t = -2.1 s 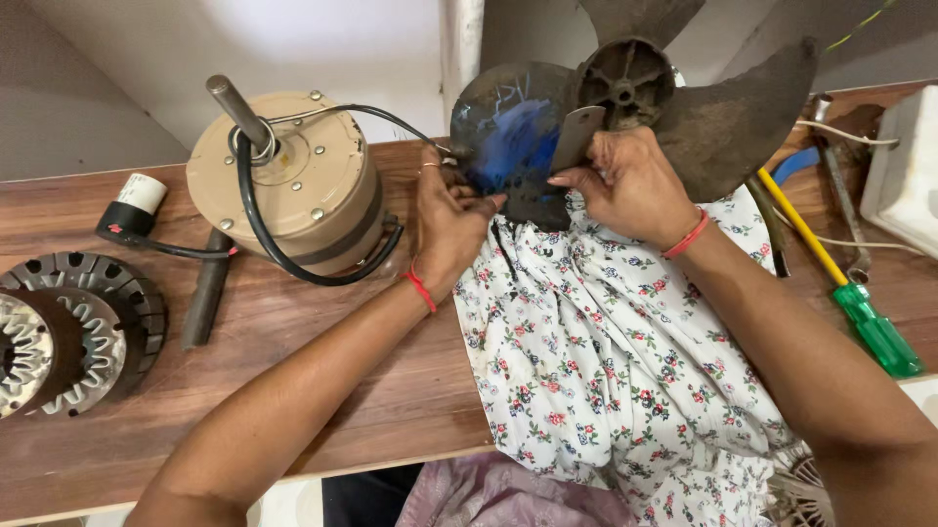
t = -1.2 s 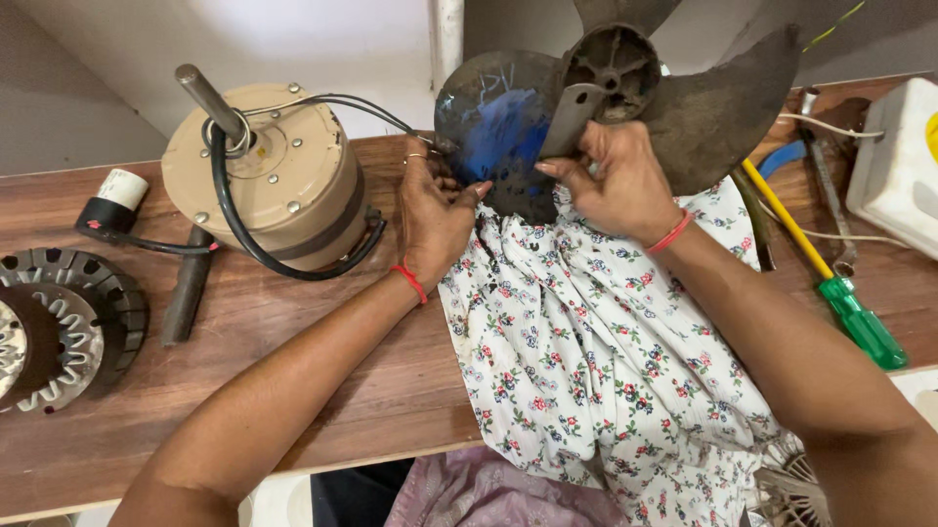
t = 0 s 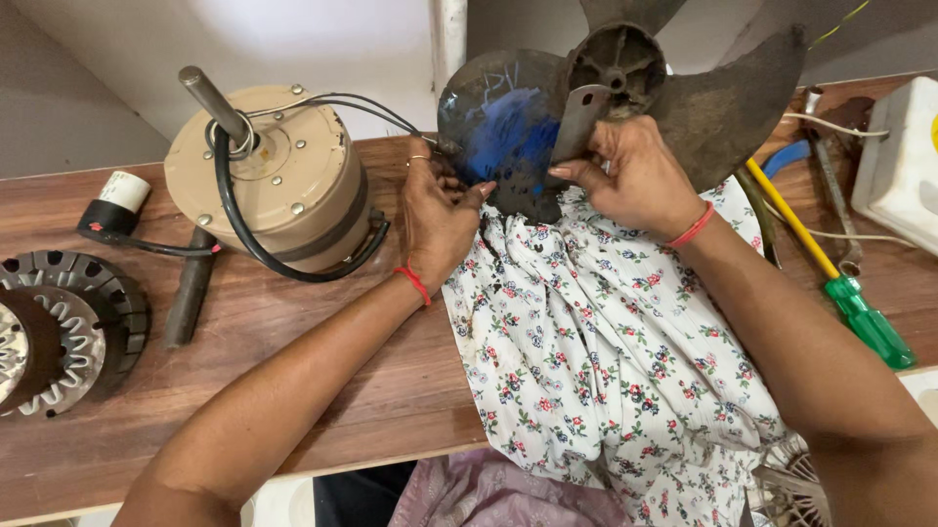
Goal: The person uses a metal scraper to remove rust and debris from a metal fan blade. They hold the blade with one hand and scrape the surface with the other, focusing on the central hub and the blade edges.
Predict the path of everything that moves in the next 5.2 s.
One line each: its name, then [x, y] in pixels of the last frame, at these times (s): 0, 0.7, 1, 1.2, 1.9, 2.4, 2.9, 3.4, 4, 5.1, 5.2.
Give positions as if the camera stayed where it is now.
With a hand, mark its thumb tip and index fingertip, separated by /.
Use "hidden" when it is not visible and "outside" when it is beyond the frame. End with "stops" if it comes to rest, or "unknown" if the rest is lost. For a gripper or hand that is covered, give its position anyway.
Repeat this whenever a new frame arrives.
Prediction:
flat metal scraper: [576, 129] [589, 121] [564, 139] [552, 150] [560, 144] [593, 117] [555, 148] [578, 128] [560, 142] [599, 117] [599, 122]
right hand: [555, 171]/[563, 161] [560, 167]/[565, 160] [550, 176]/[549, 163] [555, 187]/[577, 181] [552, 179]/[580, 175] [558, 166]/[557, 157] [547, 186]/[569, 181] [557, 164]/[565, 153] [542, 186]/[555, 182] [563, 147]/[569, 152] [562, 151]/[575, 156]

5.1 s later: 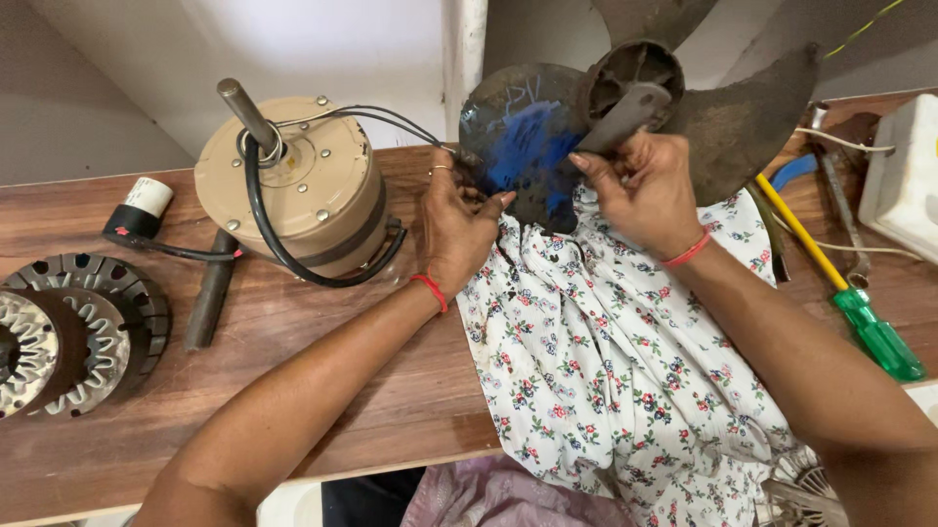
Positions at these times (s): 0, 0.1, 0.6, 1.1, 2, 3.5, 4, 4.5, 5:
flat metal scraper: [616, 126] [614, 131] [552, 180] [606, 132] [597, 144] [584, 156] [583, 158] [614, 141] [616, 138]
left hand: [510, 195]/[471, 158] [510, 194]/[471, 157] [502, 198]/[466, 156] [503, 199]/[468, 156] [504, 201]/[473, 149] [494, 186]/[457, 151] stops
right hand: [579, 155]/[585, 160] [578, 159]/[590, 164] [548, 208]/[572, 209] [570, 166]/[579, 168] [566, 170]/[568, 169] [556, 185]/[567, 186] [559, 182]/[561, 180] [571, 167]/[575, 168] [569, 166]/[574, 164]

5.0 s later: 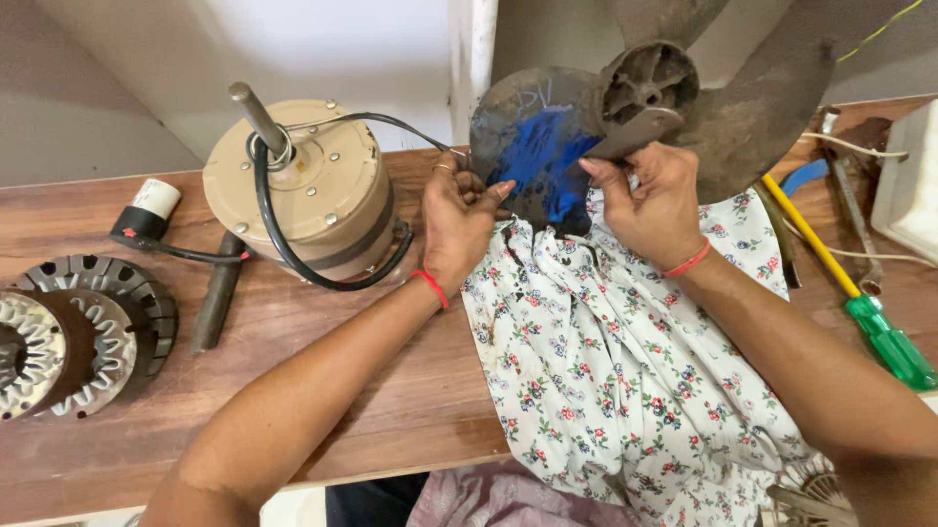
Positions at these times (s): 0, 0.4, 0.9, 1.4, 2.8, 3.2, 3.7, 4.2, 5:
flat metal scraper: [626, 139] [613, 151] [615, 145] [597, 154] [630, 122] [585, 159] [615, 131] [580, 161] [593, 144]
right hand: [578, 168]/[583, 165] [579, 174]/[581, 177] [578, 162]/[580, 163] [574, 170]/[588, 178] [578, 158]/[591, 169] [568, 172]/[589, 178] [572, 166]/[574, 167] [559, 174]/[566, 170] [565, 178]/[596, 185]

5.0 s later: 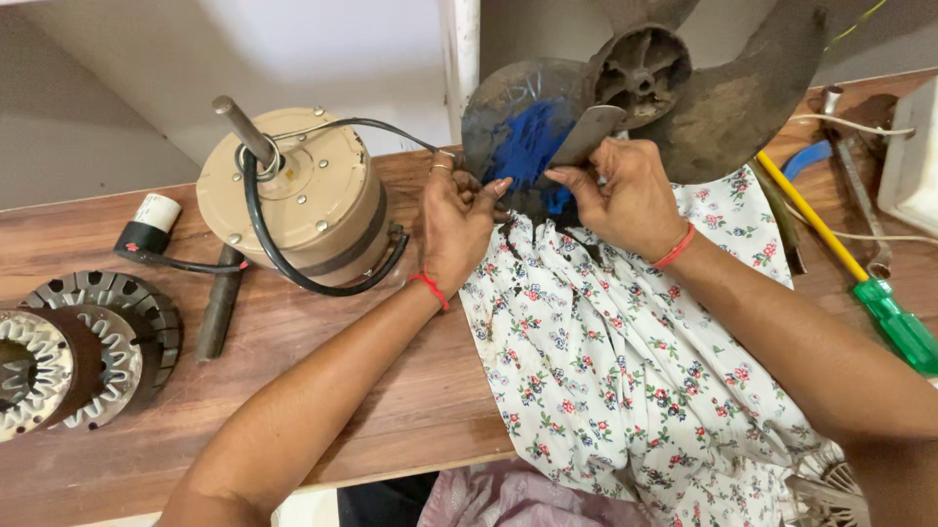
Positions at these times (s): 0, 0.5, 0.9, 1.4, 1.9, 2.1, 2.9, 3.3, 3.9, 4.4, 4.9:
dirty blue three-blade fan propeller: [642, 82] [639, 86] [643, 86] [639, 83] [641, 84] [637, 84] [639, 84] [646, 80] [639, 86] [653, 69] [686, 104]
flat metal scraper: [580, 141] [557, 171] [575, 158] [561, 168] [576, 155] [559, 166] [563, 171] [592, 143] [550, 172] [657, 99] [598, 171]
left hand: [501, 184]/[479, 165] [502, 186]/[477, 168] [503, 186]/[479, 165] [500, 185]/[475, 163] [504, 185]/[473, 157] [506, 186]/[480, 165] [506, 188]/[477, 165] [504, 185]/[477, 166] [501, 186]/[477, 168] [495, 170]/[470, 159] [509, 160]/[482, 124]
right hand: [554, 176]/[586, 181] [546, 202]/[582, 204] [558, 182]/[564, 178] [547, 198]/[580, 198] [552, 184]/[570, 186] [542, 194]/[587, 202] [546, 194]/[563, 192] [555, 177]/[562, 171] [539, 197]/[567, 200] [610, 130]/[614, 127] [566, 188]/[561, 185]

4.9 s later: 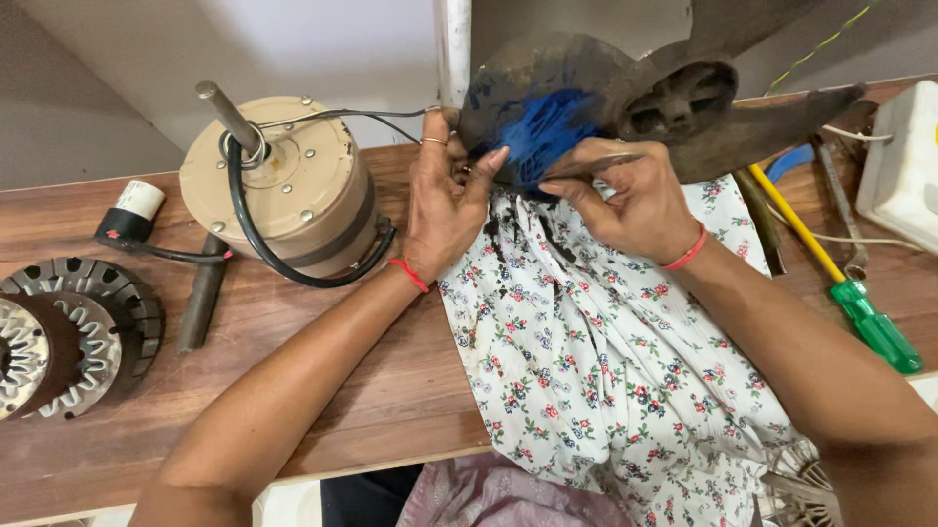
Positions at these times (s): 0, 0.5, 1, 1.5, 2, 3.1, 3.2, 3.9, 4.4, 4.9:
dirty blue three-blade fan propeller: [679, 102] [627, 74] [627, 72] [617, 65] [627, 70] [613, 58] [613, 62] [607, 62] [613, 57] [606, 62]
flat metal scraper: [589, 167] [541, 174] [560, 166] [519, 186] [558, 162] [591, 137] [592, 141] [555, 149] [576, 137] [563, 155]
left hand: [500, 154]/[473, 116] [501, 167]/[482, 126] [499, 163]/[475, 117] [500, 160]/[473, 118] [503, 162]/[470, 116] [488, 141]/[448, 110] [487, 141]/[445, 112] stops
right hand: [557, 184]/[552, 181] [529, 199]/[534, 199] [537, 183]/[536, 179] [520, 200]/[518, 199] [536, 182]/[534, 181] [562, 168]/[563, 163] [564, 164]/[563, 157] [543, 181]/[556, 176] [559, 169]/[562, 167] [556, 180]/[548, 173]

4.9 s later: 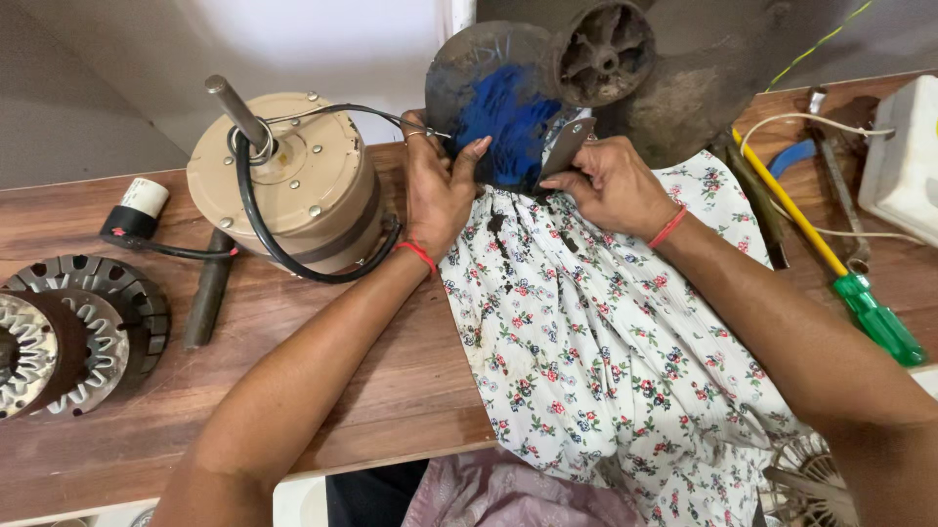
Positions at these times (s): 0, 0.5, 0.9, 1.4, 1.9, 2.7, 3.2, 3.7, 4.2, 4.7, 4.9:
flat metal scraper: [563, 151] [552, 154] [559, 148] [545, 160] [547, 161] [635, 107] [652, 95] [630, 109] [616, 116] [634, 117] [619, 116]
left hand: [480, 141]/[443, 115] [489, 138]/[448, 110] [484, 141]/[444, 114] [485, 142]/[444, 114] [490, 143]/[445, 116] [491, 144]/[448, 117] [496, 157]/[451, 118] stops
right hand: [556, 177]/[548, 169] [540, 179]/[548, 180] [538, 177]/[553, 179] [533, 182]/[561, 190] [536, 179]/[534, 174] [592, 127]/[590, 123] [596, 110]/[594, 107] [587, 115]/[592, 113] [579, 125]/[578, 125] stops

